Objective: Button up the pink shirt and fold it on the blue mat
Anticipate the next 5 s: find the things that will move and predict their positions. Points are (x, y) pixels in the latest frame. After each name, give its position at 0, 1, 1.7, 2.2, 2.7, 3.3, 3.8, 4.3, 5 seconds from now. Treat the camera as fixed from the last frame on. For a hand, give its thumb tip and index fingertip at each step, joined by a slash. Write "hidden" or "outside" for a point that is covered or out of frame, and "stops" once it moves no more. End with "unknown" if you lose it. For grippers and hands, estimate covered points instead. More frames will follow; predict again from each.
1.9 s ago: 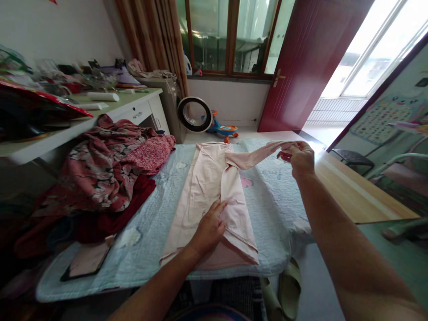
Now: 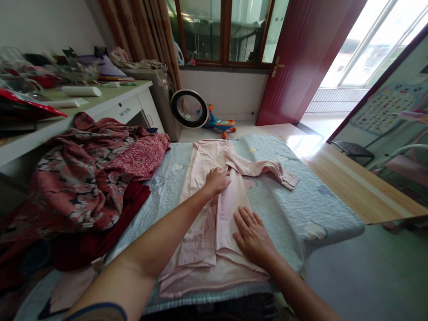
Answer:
pale pink long-sleeved shirt: (214, 205) (213, 207) (215, 205) (213, 204) (214, 203) (215, 194) (215, 189) (215, 190) (215, 203)
left hand: (229, 181)/(229, 176) (233, 198)/(234, 189) (231, 190)/(229, 180) (194, 171)/(193, 167) (179, 169)/(170, 160) (223, 185)/(222, 176) (221, 183)/(220, 175) (223, 189)/(221, 177) (222, 188)/(222, 177)
right hand: (236, 234)/(233, 215) (243, 259)/(235, 237) (261, 163)/(258, 149) (225, 179)/(220, 174) (228, 173)/(228, 171) (223, 157)/(224, 154) (224, 149)/(224, 146) (222, 147)/(225, 145) (226, 179)/(228, 169)

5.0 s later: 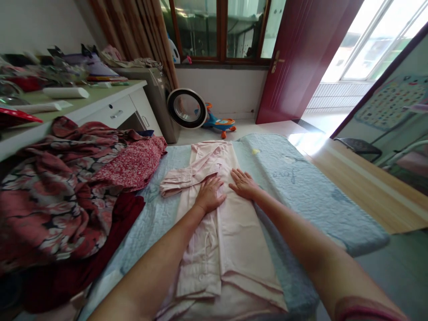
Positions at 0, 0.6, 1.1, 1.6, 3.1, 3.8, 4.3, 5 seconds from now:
pale pink long-sleeved shirt: (217, 212) (217, 216) (218, 221) (217, 223) (217, 223) (216, 219) (215, 224) (216, 227)
left hand: (225, 195)/(224, 183) (229, 240)/(227, 213) (201, 235)/(206, 225) (208, 240)/(208, 228) (227, 285)/(232, 279) (233, 291)/(241, 284) (244, 299)/(251, 291) (261, 297)/(263, 287)
right hand: (229, 184)/(230, 173) (241, 273)/(234, 242) (256, 290)/(250, 254) outside/(243, 266) (280, 304)/(269, 303) (243, 226)/(237, 211) (268, 304)/(254, 284) (283, 296)/(284, 302)

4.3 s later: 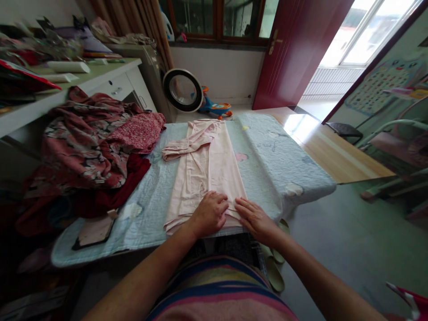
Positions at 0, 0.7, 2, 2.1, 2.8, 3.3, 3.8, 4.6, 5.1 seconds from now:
left hand: (225, 215)/(230, 212) (236, 213)/(239, 210) (234, 214)/(235, 214) (235, 213)/(235, 213) (233, 217)/(235, 216) (231, 220)/(234, 221) (228, 198)/(230, 189) (230, 206)/(228, 186) (226, 201)/(226, 186)
right hand: (241, 218)/(233, 209) (251, 214)/(251, 216) (248, 218)/(251, 220) (248, 217)/(251, 220) (257, 225)/(253, 226) (235, 206)/(232, 191) (242, 201)/(238, 206) (222, 161)/(225, 153) (230, 203)/(229, 185)

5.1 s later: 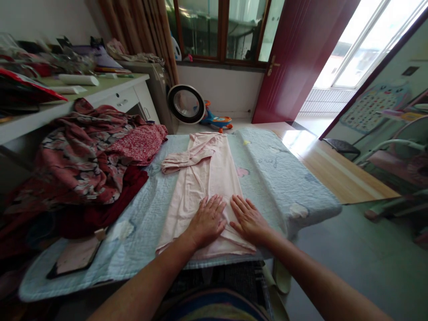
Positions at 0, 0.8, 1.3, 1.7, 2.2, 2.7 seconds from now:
pale pink long-sleeved shirt: (207, 189) (209, 184) (208, 180) (210, 180) (209, 178) (209, 176)
left hand: (226, 220)/(227, 204) (222, 187)/(221, 176) (222, 185)/(221, 176) (216, 158)/(219, 154) (216, 161)/(216, 155) (216, 160)/(216, 156)
right hand: (230, 223)/(229, 202) (218, 158)/(221, 154) (220, 149)/(222, 148) (221, 150)/(220, 149) (218, 145)/(220, 144) (220, 140)/(221, 138)

